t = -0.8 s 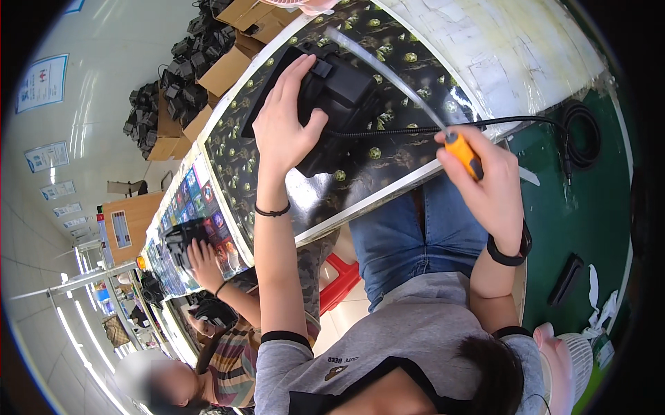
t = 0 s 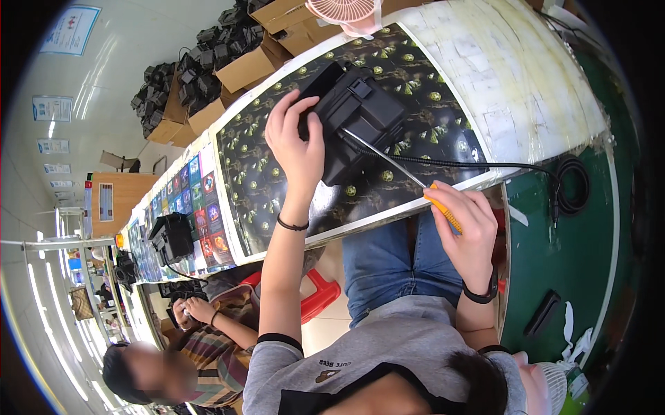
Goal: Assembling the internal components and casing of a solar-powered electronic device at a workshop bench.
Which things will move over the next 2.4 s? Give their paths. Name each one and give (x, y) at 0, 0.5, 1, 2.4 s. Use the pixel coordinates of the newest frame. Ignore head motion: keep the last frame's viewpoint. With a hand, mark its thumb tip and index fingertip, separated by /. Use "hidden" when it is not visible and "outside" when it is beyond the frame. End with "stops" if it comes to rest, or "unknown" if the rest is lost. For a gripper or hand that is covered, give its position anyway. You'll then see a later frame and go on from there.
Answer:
orange-handled screwdriver: (405, 173) (401, 175) (401, 176) (415, 223)
black plastic device casing with cable: (348, 119) (347, 118) (350, 118) (348, 133)
left hand: (314, 115)/(315, 100) (321, 117)/(320, 100) (322, 115)/(328, 101) (325, 141)/(322, 123)
right hand: (440, 207)/(434, 190) (431, 210)/(427, 190) (438, 209)/(423, 187) (444, 259)/(442, 226)

